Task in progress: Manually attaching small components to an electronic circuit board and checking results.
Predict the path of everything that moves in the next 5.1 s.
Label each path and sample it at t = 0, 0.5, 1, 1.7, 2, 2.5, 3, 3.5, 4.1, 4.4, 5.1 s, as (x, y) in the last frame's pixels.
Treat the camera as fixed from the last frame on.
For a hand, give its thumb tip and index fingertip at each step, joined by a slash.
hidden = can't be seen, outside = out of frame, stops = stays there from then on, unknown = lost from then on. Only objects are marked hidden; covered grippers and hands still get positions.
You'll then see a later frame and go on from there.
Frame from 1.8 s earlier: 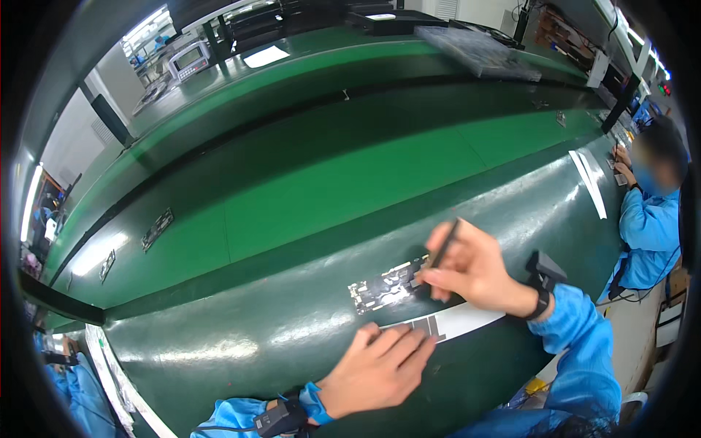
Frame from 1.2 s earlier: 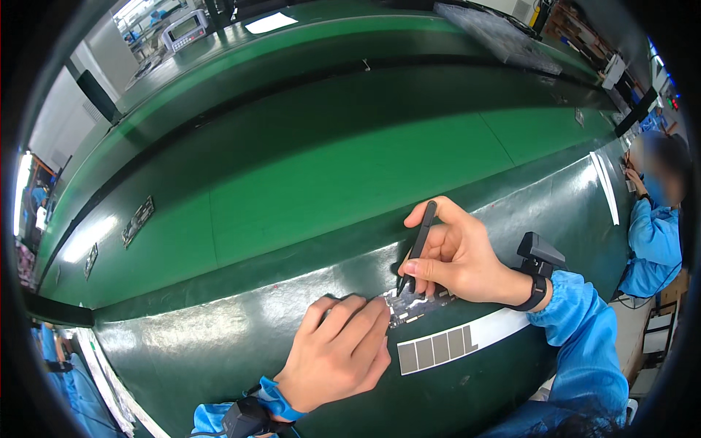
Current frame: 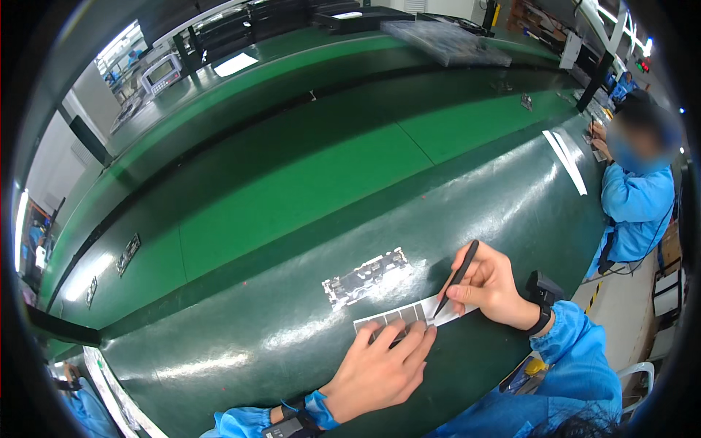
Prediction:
black tweezers: (457, 277) (371, 255) (379, 254) (375, 258) (387, 222) (434, 147) (428, 139) (407, 148) hidden (660, 299) hidden
black circuit board: (366, 278) (366, 278) (366, 278) (366, 278) (359, 286) (287, 163) (258, 162) stops
left hand: (420, 364)/(434, 330) (343, 334)/(344, 307) (340, 338)/(342, 309) (339, 340)/(348, 307) (342, 333)/(352, 299) (286, 187)/(267, 161) outside unknown
right hand: (448, 291)/(452, 269) (363, 274)/(361, 234) (372, 271)/(374, 235) (367, 276)/(370, 240) (370, 238)/(382, 212) (424, 145)/(434, 140) (420, 141)/(422, 140) (404, 158)/(397, 160) unknown

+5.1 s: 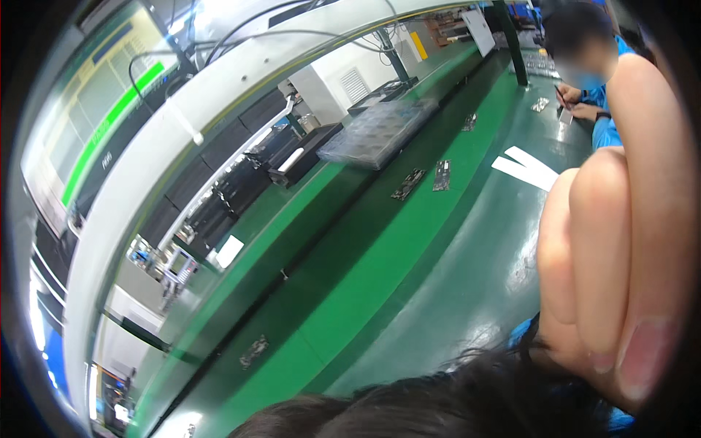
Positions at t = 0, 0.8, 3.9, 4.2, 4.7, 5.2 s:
black tweezers: hidden hidden (198, 414) (317, 406) outside outside
right hand: (625, 149)/(523, 41) (255, 324)/(232, 248) outside/(174, 320) (293, 406)/(309, 417) outside outside

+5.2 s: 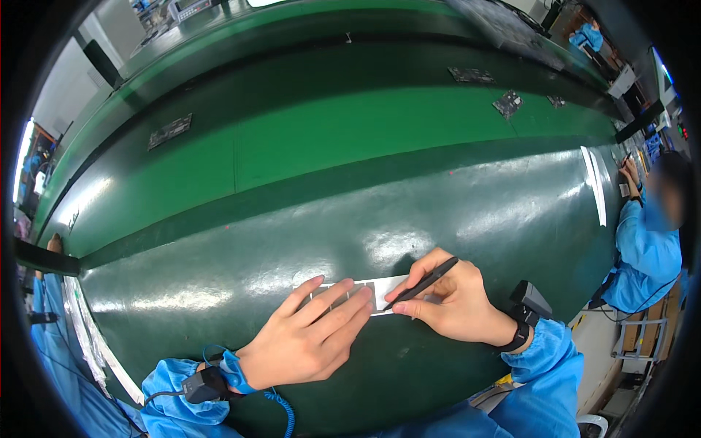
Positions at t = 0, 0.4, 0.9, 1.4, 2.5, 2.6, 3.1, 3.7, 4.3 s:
black tweezers: (423, 283) (513, 203) (506, 199) (533, 188) (405, 237) (406, 238) (411, 244) (463, 287) (456, 294)
black circuit board: (471, 76) (471, 76) (459, 84) (310, 298) (347, 275) stops
white strip of gray stickers: (376, 297) (376, 297) (376, 297) (376, 297) (376, 297) (376, 297) (376, 297) (421, 322) (420, 328)
left hand: (339, 342)/(363, 311) (403, 299)/(411, 300) (447, 94)/(444, 65) (297, 324)/(289, 293) (340, 322)/(359, 293) (340, 322)/(358, 293) (346, 322)/(367, 288) (391, 369)/(414, 341) (390, 369)/(411, 328)
right hand: (399, 306)/(410, 282) (504, 210)/(510, 192) (494, 206)/(501, 191) (521, 189)/(528, 178) (390, 258)/(398, 225) (390, 259)/(398, 225) (388, 265)/(402, 237) (445, 301)/(455, 277) (433, 310)/(444, 290)

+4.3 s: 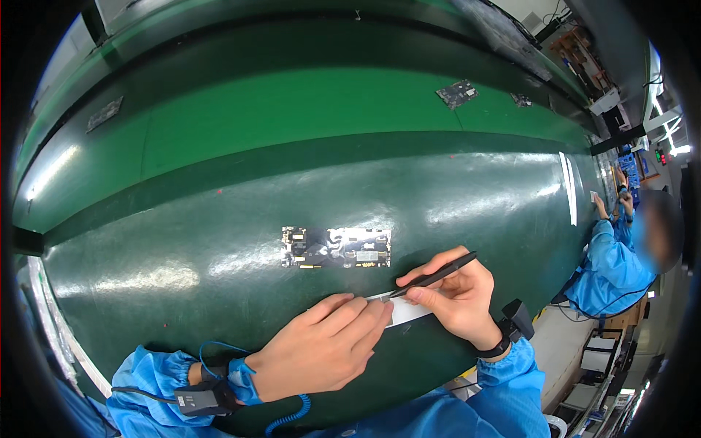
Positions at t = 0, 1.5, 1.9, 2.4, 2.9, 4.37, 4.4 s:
black tweezers: (435, 275) (391, 203) (457, 251) (457, 258) (465, 234) (414, 202) (415, 202)
white strip of gray stickers: (399, 309) (423, 296) stops
left hand: (365, 353)/(389, 309) (301, 286)/(319, 243) (320, 307)/(346, 262) (367, 360)/(392, 320) (376, 357)/(402, 314) (342, 296)/(363, 255) (342, 297)/(364, 255)
right hand: (411, 291)/(423, 270) (364, 218)/(382, 193) (436, 264)/(447, 236) (434, 279)/(449, 257) (454, 246)/(463, 216) (396, 222)/(411, 188) (397, 221)/(412, 188)

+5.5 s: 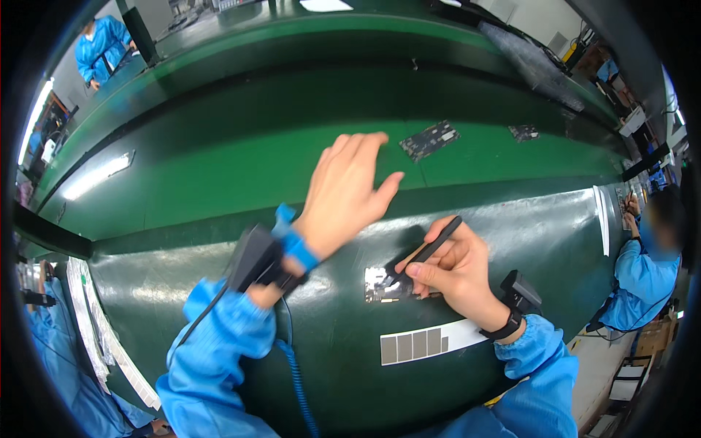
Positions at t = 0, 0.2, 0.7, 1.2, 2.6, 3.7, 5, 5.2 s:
black tweezers: (426, 250) (444, 245) (438, 272) (413, 294) (419, 266) (387, 288) (480, 270) (474, 291)
black circuit board: (403, 284) (403, 284) (403, 284) (403, 284) (403, 284) (403, 284) (330, 202) (269, 170)
black circuit board: (428, 140) (422, 140) (366, 310) (366, 324) (356, 323) stops
left hand: (389, 179)/(379, 144) (407, 162)/(400, 121) (338, 334)/(342, 304) (337, 346)/(354, 327) (356, 339)/(372, 306) (314, 335)/(324, 316) (297, 202)/(302, 190) (312, 263)/(317, 260)
right hand: (407, 266)/(423, 239) (425, 261)/(443, 232) (419, 293)/(433, 257) (394, 316)/(405, 284) (400, 284)/(414, 256) (363, 308)/(383, 279) (463, 277)/(483, 260) (446, 308)/(462, 288)

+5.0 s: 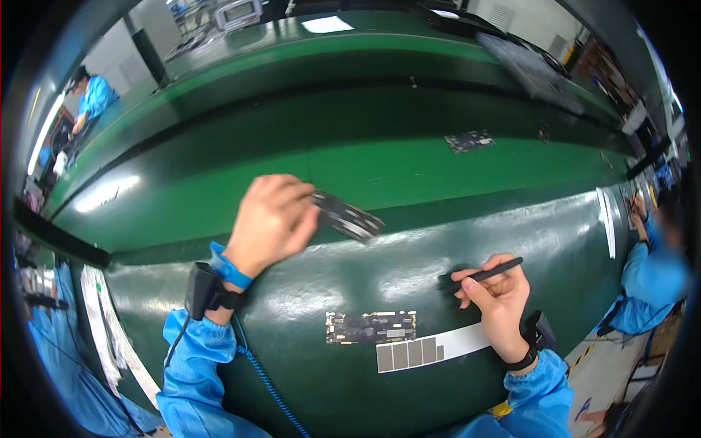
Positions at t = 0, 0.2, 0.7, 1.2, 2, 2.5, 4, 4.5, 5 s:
black tweezers: (484, 274) (479, 294) (461, 322) (465, 314) (389, 301) (393, 300) (476, 261) (451, 269) (451, 268)
black circuit board: (342, 215) (283, 185) stops
black circuit board: (470, 141) (470, 141) (470, 141) (470, 141) (470, 141) (470, 141) (400, 299) (409, 302) (409, 302)
left hand: (311, 214)/(316, 203) (324, 269)/(329, 267) (396, 410)/(417, 372) (404, 404)/(430, 367) (329, 362)/(336, 345) (342, 367)/(353, 344) (374, 323)/(383, 292) (386, 328)/(397, 309) (384, 328)/(398, 308)
right hand: (469, 281)/(487, 265) (452, 311)/(466, 291) (448, 340)/(454, 312) (449, 333)/(461, 306) (374, 323)/(382, 295) (378, 320)/(387, 292) (466, 276)/(474, 242) (436, 285)/(448, 250) (435, 286)/(447, 254)

